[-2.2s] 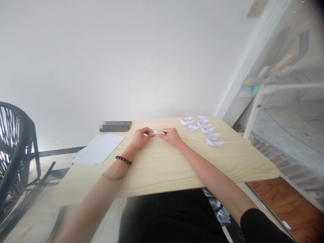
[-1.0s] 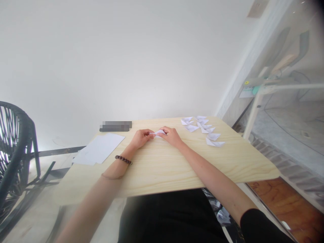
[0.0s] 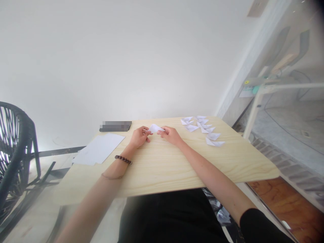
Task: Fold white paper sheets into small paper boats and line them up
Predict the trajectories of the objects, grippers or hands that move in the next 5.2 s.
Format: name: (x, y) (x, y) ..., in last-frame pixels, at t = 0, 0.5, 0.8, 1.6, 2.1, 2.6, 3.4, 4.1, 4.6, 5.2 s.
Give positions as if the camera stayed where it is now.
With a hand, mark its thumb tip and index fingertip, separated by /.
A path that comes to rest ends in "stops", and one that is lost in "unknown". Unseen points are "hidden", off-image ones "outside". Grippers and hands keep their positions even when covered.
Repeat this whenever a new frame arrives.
left hand: (152, 132)/(150, 132) (154, 133)/(153, 134) (154, 134)/(154, 134) (154, 134)/(154, 134) (154, 135)/(154, 135) (154, 134)/(153, 133) (154, 135)/(155, 137) (152, 132)/(149, 130) stops

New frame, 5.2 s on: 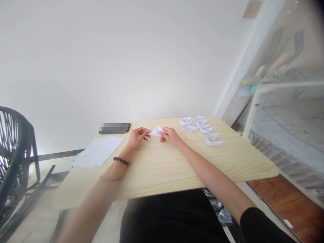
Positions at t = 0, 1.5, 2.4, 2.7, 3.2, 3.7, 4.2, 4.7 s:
white folded paper: (157, 131) (155, 131) (153, 136) (154, 132) (156, 130) (156, 130) (153, 137) (152, 140)
left hand: (149, 131)/(150, 132) (152, 135)/(150, 134) (154, 136)/(155, 138) (151, 131)/(154, 137) (152, 134)/(154, 138) (153, 134)/(155, 139) (154, 136)/(154, 141) (153, 135)/(153, 136)

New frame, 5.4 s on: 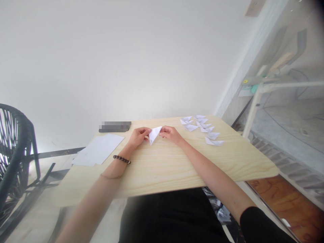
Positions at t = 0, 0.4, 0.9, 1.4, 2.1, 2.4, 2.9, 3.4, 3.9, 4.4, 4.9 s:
left hand: (151, 131)/(153, 132) (152, 132)/(153, 132) (156, 137)/(156, 135) (153, 130)/(156, 136) (154, 131)/(156, 136) (153, 132)/(156, 134) (154, 133)/(157, 135) (154, 132)/(156, 135) (153, 132)/(155, 135) (155, 136)/(156, 135) (155, 136)/(156, 136)

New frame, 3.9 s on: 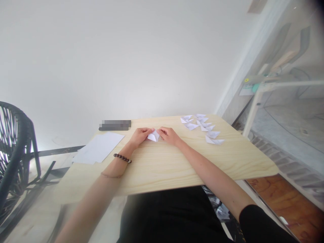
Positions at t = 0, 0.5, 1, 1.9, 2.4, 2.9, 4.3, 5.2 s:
left hand: (153, 130)/(155, 134) (155, 135)/(156, 133) (155, 135)/(156, 134) (154, 132)/(156, 134) (153, 131)/(155, 133) (154, 131)/(154, 133) (158, 139)/(157, 139) (157, 138)/(157, 136)

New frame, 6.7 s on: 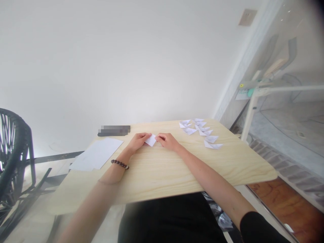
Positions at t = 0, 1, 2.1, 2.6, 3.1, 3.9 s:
right hand: (157, 138)/(158, 142) (158, 137)/(159, 142) (161, 136)/(158, 132) stops

